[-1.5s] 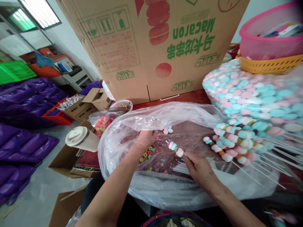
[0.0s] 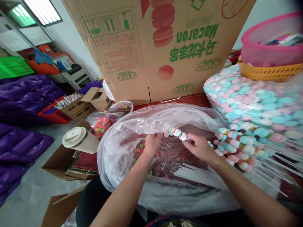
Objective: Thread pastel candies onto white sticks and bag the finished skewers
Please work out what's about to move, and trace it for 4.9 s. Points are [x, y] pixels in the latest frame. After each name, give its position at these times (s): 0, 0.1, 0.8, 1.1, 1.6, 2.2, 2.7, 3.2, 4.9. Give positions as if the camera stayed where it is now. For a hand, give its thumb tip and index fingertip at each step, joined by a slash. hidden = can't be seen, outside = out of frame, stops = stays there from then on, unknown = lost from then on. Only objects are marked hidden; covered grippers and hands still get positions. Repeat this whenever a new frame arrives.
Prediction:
pastel candy skewer: [180, 134] [176, 132] [179, 142] [175, 146] [179, 147] [173, 146] [173, 164] [173, 163] [165, 158]
pale pink candy: [166, 134] [166, 136] [162, 153] [170, 165] [167, 160] [166, 157] [157, 152] [157, 151] hidden
left hand: [167, 132]/[166, 133] [168, 133]/[166, 132] [168, 155]/[167, 153] [174, 169]/[173, 164] [173, 166]/[169, 159] [172, 165]/[168, 157] [162, 156]/[158, 150] [159, 157]/[157, 150] [146, 144]/[159, 152]
right hand: [183, 140]/[185, 145] [179, 134]/[181, 138] [176, 152]/[174, 150] [171, 161]/[172, 163] [172, 161]/[174, 162] [169, 160]/[171, 160] [183, 174]/[185, 184] [184, 176]/[183, 182] [178, 172]/[176, 178]

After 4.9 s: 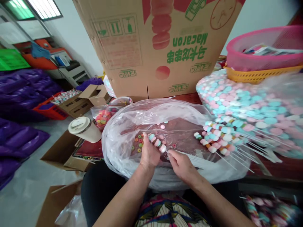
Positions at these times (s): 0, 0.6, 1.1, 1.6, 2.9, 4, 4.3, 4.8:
pastel candy skewer: [160, 145] [166, 146] [210, 136] hidden hidden hidden hidden hidden
pastel candy skewer: hidden hidden hidden [196, 144] [157, 142] [157, 150] [158, 153] [161, 153]
white candy: hidden hidden hidden hidden [151, 146] [149, 146] [152, 150] [162, 154]
left hand: [144, 131]/[154, 138] [142, 126]/[153, 133] [155, 134]/[157, 136] [169, 126]/[165, 123] [152, 148]/[152, 144] [152, 148]/[150, 144] [153, 153]/[152, 148] [160, 155]/[161, 150]
right hand: [170, 155]/[169, 161] [183, 154]/[178, 155] [200, 151]/[201, 156] [200, 149]/[201, 153] [152, 147]/[152, 149] [168, 159]/[160, 151] [167, 162]/[160, 153] [172, 159]/[167, 158]

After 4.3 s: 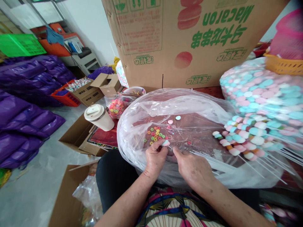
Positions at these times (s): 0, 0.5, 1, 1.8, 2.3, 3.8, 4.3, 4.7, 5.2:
pastel candy skewer: [171, 148] [174, 148] [178, 149] [176, 147] [182, 138] [186, 139] [181, 144] [181, 144] [183, 139]
white candy: [166, 143] [177, 149] [179, 150] [175, 148] [183, 139] [187, 140] [182, 145] [182, 145] [183, 140]
pink candy: [170, 122] [170, 122] [170, 122] [170, 122] [170, 122] [172, 127] [169, 132] [172, 133] [180, 132]
left hand: [166, 147]/[166, 142] [174, 150]/[175, 144] [161, 139]/[161, 140] [166, 145]/[168, 142] [163, 146]/[165, 147] [174, 125]/[172, 125] [172, 132]/[171, 132] [175, 134]/[174, 134] [176, 134]/[179, 134]
right hand: [182, 157]/[174, 148] [187, 155]/[180, 153] [184, 154]/[182, 157] [182, 153]/[178, 153] [186, 143]/[182, 144] [191, 144]/[187, 146] [188, 150]/[186, 153] [188, 151]/[184, 152] [189, 145]/[185, 145]

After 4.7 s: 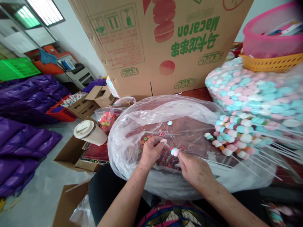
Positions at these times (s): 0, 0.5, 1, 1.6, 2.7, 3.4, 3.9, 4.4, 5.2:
pastel candy skewer: [174, 151] [175, 146] [185, 141] [175, 155] [174, 160] [201, 139] [193, 149] [182, 152] [161, 161]
white candy: [175, 152] [176, 146] [188, 142] [177, 156] [179, 162] [203, 141] [195, 151] [185, 154] [165, 163]
pink candy: [163, 141] [172, 138] [180, 136] [168, 151] hidden hidden hidden hidden hidden
light blue candy: [169, 123] [169, 123] [167, 133] [163, 146] [172, 154] [198, 134] [189, 145] [178, 148] [157, 158]
left hand: [166, 142]/[165, 142] [167, 142]/[172, 140] unknown
right hand: [181, 158]/[179, 159] [182, 151]/[179, 151] [192, 146]/[189, 149] [184, 161]/[182, 165] [184, 169]/[183, 169] [206, 151]/[203, 153] [199, 157]/[199, 158] [189, 158]/[189, 162] [170, 167]/[173, 175]

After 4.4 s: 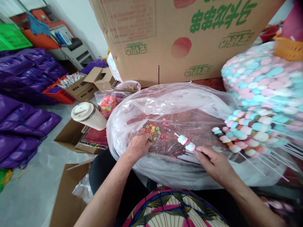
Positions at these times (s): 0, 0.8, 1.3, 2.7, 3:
pastel candy skewer: [187, 144] [165, 152] [180, 144] [181, 141] [178, 147]
white candy: [190, 147] [168, 153] [183, 147] [184, 144] [180, 149]
light blue candy: [182, 140] [159, 148] [175, 140] [175, 137] [171, 143]
left hand: [149, 142]/[151, 140] [153, 143]/[152, 142] [157, 133]/[159, 133] [166, 130]/[166, 130] [171, 140]/[167, 139]
right hand: [195, 151]/[194, 155] [174, 159]/[176, 166] [186, 152]/[184, 157] [190, 150]/[186, 152] [187, 153]/[185, 158]

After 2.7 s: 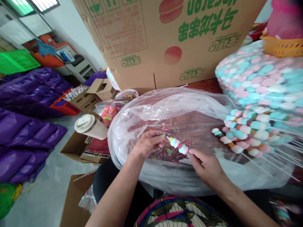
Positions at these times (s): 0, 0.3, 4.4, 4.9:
pastel candy skewer: [180, 146] [177, 153] [210, 147] [210, 147]
pink plastic basket: [287, 20] [287, 20] [222, 26] [185, 81]
yellow plastic basket: [284, 47] [284, 47] [221, 85] [199, 106]
white candy: [184, 149] [180, 154] hidden hidden
light blue candy: [174, 143] [171, 149] hidden hidden
left hand: [164, 136]/[164, 136] [169, 146]/[166, 145] [175, 69]/[171, 64] [174, 94]/[169, 94]
right hand: [189, 155]/[186, 157] [186, 158]/[185, 163] [234, 75]/[240, 64] [210, 82]/[208, 85]

